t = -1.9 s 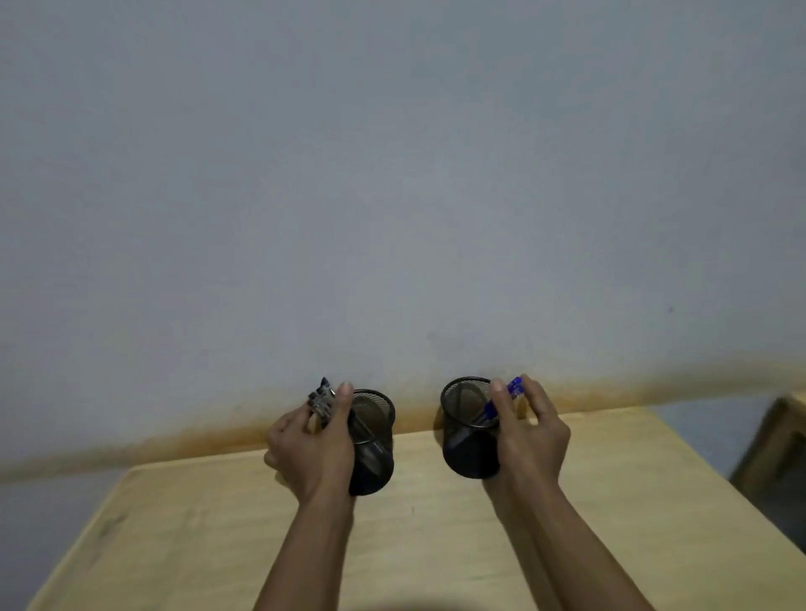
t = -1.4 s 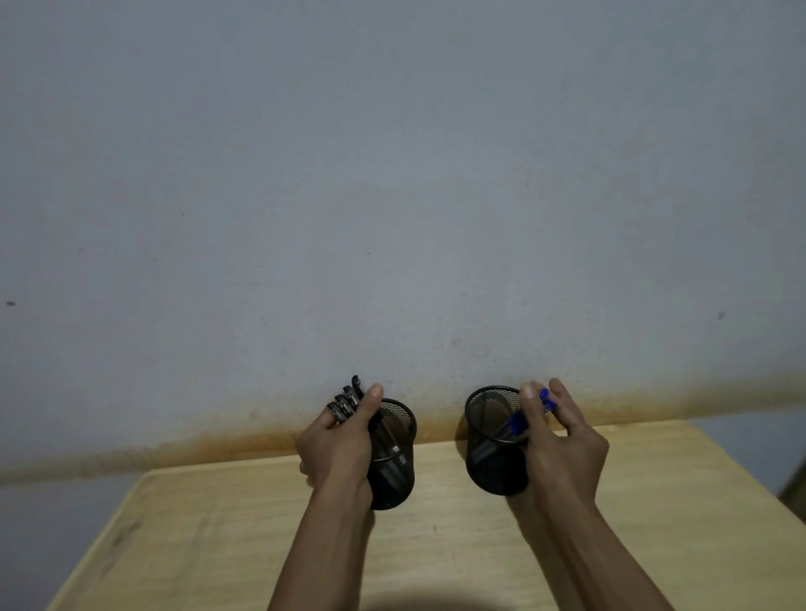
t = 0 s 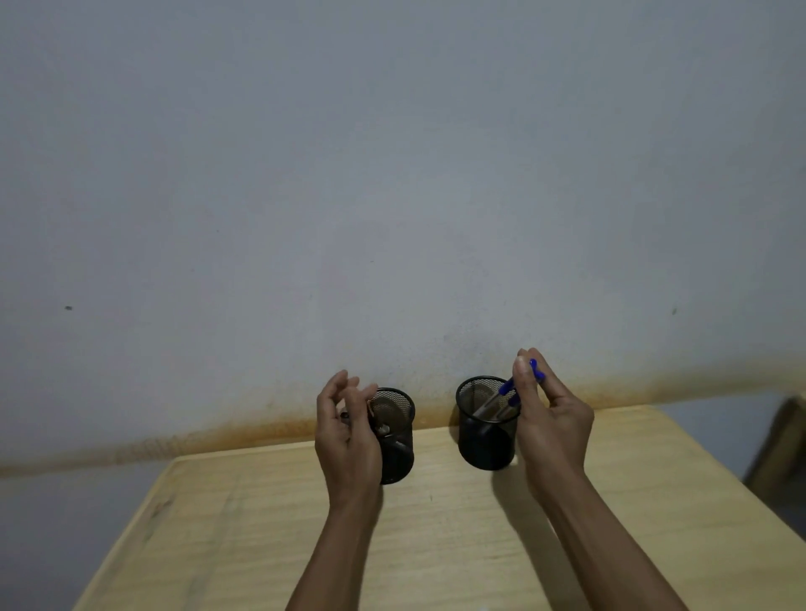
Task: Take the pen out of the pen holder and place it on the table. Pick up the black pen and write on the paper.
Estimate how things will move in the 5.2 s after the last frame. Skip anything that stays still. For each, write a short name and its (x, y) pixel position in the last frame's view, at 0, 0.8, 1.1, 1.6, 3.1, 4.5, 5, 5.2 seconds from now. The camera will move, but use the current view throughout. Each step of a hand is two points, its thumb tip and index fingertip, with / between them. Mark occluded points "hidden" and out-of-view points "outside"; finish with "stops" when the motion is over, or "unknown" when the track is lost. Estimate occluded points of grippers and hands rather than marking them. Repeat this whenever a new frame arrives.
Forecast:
black gel pen: hidden hidden hidden (329, 462) (371, 565) outside (533, 594) (620, 524)
black gel pen: hidden hidden hidden (331, 485) (325, 563) stops
black gel pen: hidden hidden hidden (334, 466) (328, 515) stops
black gel pen: (377, 426) (368, 417) (366, 406) (339, 490) (362, 529) stops
pair of blue gel pens: (508, 392) (509, 399) (515, 390) (530, 452) (511, 508) stops
left hand: (358, 383)/(351, 371) (389, 390)/(362, 377) (378, 374)/(375, 363) (310, 431)/(330, 418) outside outside/(432, 610) outside outside
right hand: (524, 358)/(528, 349) (527, 367)/(528, 359) (540, 357)/(538, 349) (570, 409)/(560, 399) (429, 581)/(419, 571) outside (521, 568)/(508, 597) (606, 496)/(600, 516)

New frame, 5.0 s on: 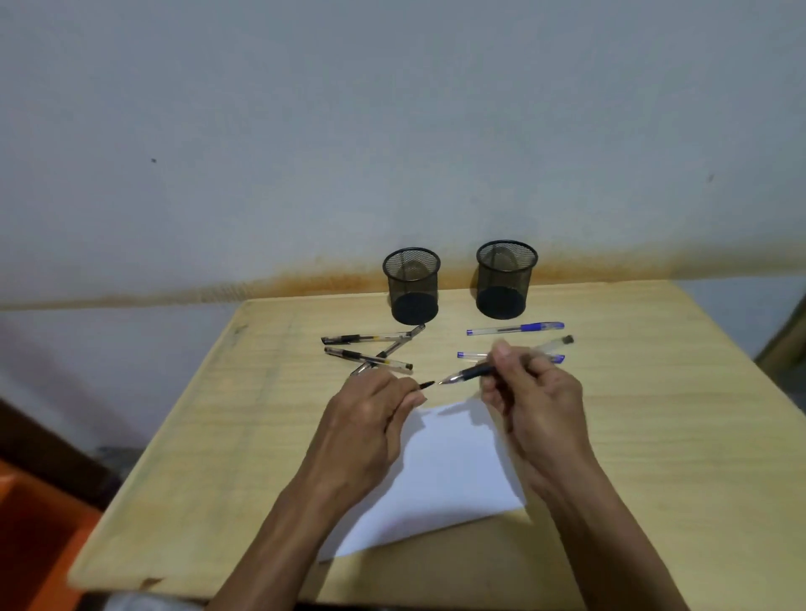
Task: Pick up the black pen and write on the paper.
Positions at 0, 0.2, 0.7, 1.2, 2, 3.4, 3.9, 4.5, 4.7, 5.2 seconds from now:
black gel pen: (508, 359) (584, 317) (469, 385) (418, 407) (374, 416) (379, 411) (377, 409) (382, 413) (393, 400) (441, 398)
pen cap with black clip: (419, 387) (296, 389) (311, 389) stops
left hand: (406, 390)/(409, 399) (303, 393)/(310, 394) (317, 392)/(311, 395) (331, 452)/(328, 430) (330, 470)/(322, 441) (330, 471)/(320, 439) (330, 469)/(319, 437) (330, 473)/(320, 439) (330, 472)/(320, 439) (305, 414)/(295, 406)
right hand: (501, 343)/(489, 361) (579, 300)/(570, 311) (428, 383)/(441, 381) (378, 409)/(382, 409) (342, 436)/(348, 433) (340, 438)/(354, 433) (340, 433)/(354, 429) (343, 432)/(359, 433) (353, 420)/(361, 418) (389, 404)/(398, 394)

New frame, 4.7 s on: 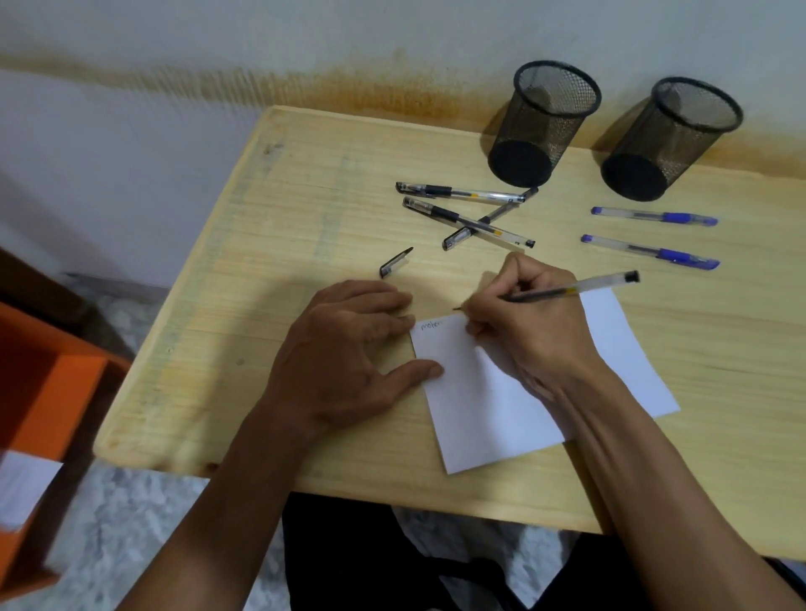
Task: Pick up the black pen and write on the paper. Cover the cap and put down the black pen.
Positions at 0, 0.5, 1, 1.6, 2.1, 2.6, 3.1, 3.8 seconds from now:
black gel pen: (550, 292) (664, 307) (733, 316) (772, 271) (715, 272) (673, 262) (603, 243) (598, 247)
pen cap with black clip: (395, 262) (395, 262) (443, 252) (563, 272) (570, 275) hidden hidden hidden
left hand: (438, 367)/(411, 321) (409, 290)/(387, 275) (422, 254)/(427, 254) (539, 279)/(535, 259) (553, 282)/(553, 266) (541, 239)/(542, 234) (475, 276)/(453, 244) (459, 331)/(419, 278)
right hand: (465, 305)/(490, 307) (555, 298)/(580, 288) (657, 309)/(670, 290) (697, 255)/(694, 264) (667, 258)/(674, 267) (702, 269)/(714, 234) (619, 255)/(608, 268) (558, 228)/(573, 215)

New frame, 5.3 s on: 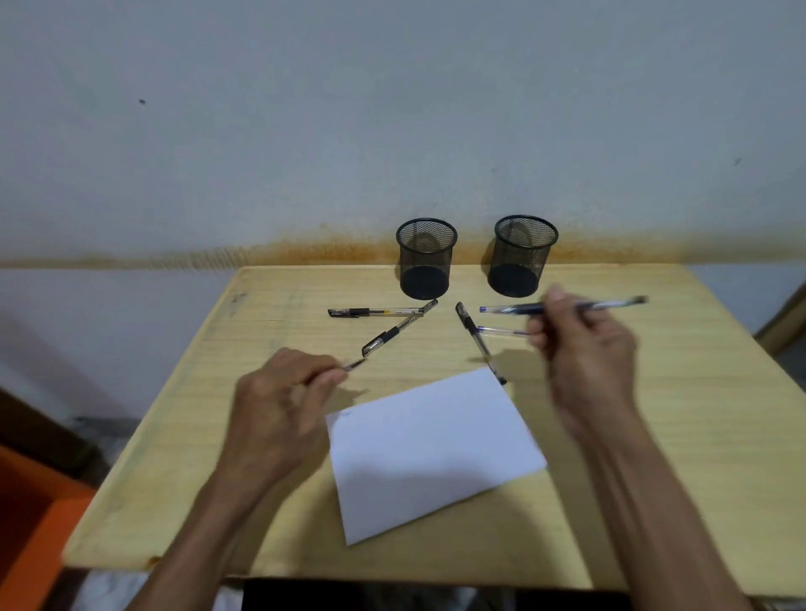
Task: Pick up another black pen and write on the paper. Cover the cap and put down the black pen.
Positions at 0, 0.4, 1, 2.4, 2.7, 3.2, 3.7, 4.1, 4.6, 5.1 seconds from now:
black gel pen: (573, 306) (503, 339) (493, 349) (414, 388) (412, 386) (417, 388) (417, 386) (439, 364) (527, 393) (538, 392)
pen cap with black clip: (351, 365) (326, 346) (342, 344) stops
left hand: (335, 369)/(339, 370) (317, 349)/(318, 348) (334, 359)/(321, 340) (355, 441)/(346, 409) (356, 441)/(346, 409) (355, 441)/(346, 408) (354, 442)/(345, 409) (355, 442)/(345, 411) (354, 413)/(341, 391) (335, 345)/(334, 350)
right hand: (545, 290)/(537, 303) (485, 329)/(476, 346) (446, 358)/(465, 350) (366, 408)/(382, 405) (366, 406)/(382, 404) (369, 408)/(385, 405) (370, 405)/(387, 403) (386, 381)/(398, 381) (463, 394)/(466, 384) (490, 393)/(493, 380)

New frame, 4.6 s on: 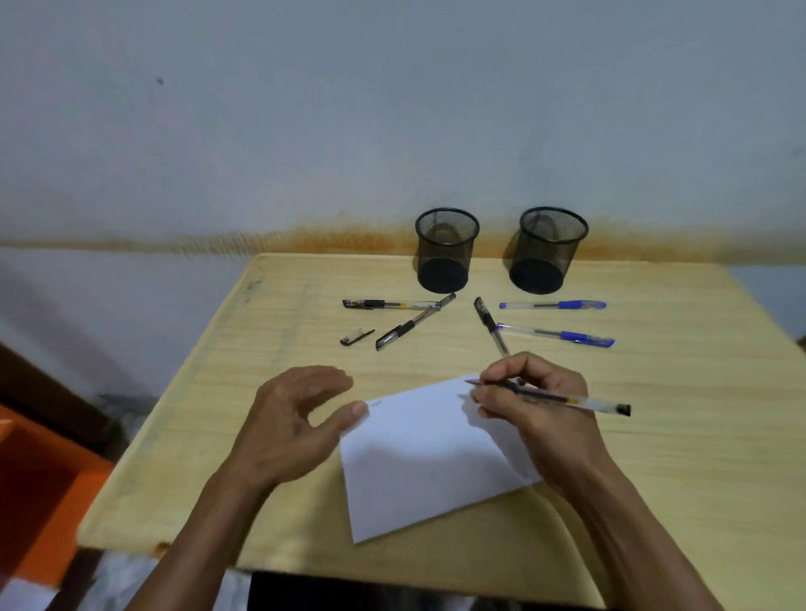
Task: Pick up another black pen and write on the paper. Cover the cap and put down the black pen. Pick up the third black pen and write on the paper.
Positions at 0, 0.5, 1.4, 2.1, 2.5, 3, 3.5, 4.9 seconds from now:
black gel pen: (549, 397) (560, 396) (519, 368) (502, 373) (535, 359) (515, 326) (519, 337) (519, 337)
black gel pen: (390, 305) (390, 305) (390, 305) (390, 305) (390, 305) (390, 305) (389, 301) (674, 301)
pen cap with black clip: (356, 336) (358, 334) (435, 376) hidden hidden hidden hidden hidden
left hand: (365, 407)/(352, 383) (348, 335)/(347, 340) (433, 380)/(441, 368) (440, 364)/(445, 354) (379, 389)/(364, 366) (367, 399)/(353, 384) (365, 403)/(351, 388) (335, 374)/(333, 382)
right hand: (479, 394)/(483, 383) (509, 395)/(513, 381) (481, 366)/(490, 370) (511, 376)/(512, 366) (555, 366)/(554, 378) (523, 324)/(534, 332) (413, 296)/(423, 297) (642, 290)/(633, 298)

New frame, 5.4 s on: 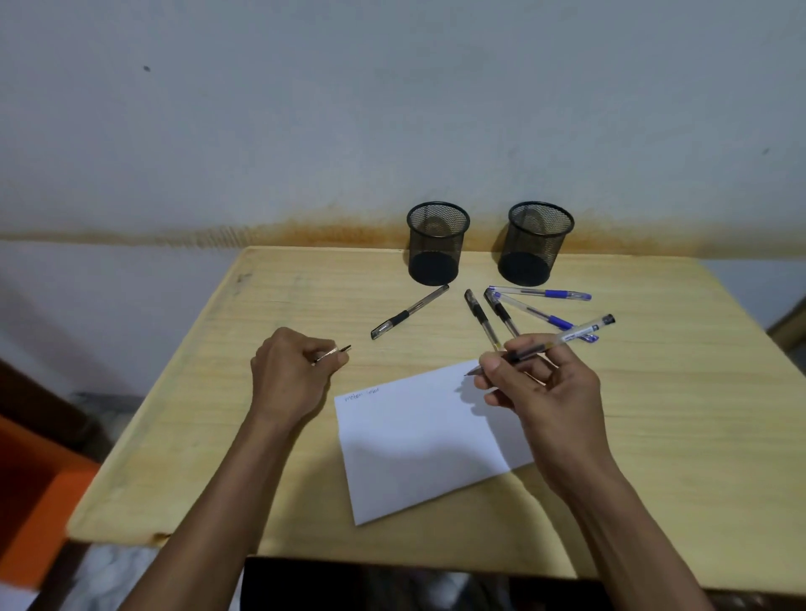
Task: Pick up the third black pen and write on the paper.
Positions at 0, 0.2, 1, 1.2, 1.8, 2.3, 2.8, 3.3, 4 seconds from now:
black gel pen: (543, 345) (526, 367) (435, 366) (431, 366) (431, 366) (434, 363) (435, 366) (439, 364) (491, 343)
left hand: (344, 352)/(335, 351) (351, 348)/(330, 331) (377, 422)/(366, 391) (377, 422)/(366, 391) (377, 422)/(366, 391) (377, 423)/(368, 389) (375, 424)/(367, 391) stops
right hand: (490, 359)/(503, 353) (468, 373)/(482, 368) (402, 388)/(413, 388) (396, 386)/(407, 382) (399, 385)/(412, 385) (402, 384)/(414, 381) (403, 386)/(415, 383) (406, 384)/(418, 383) (435, 344)/(445, 344)

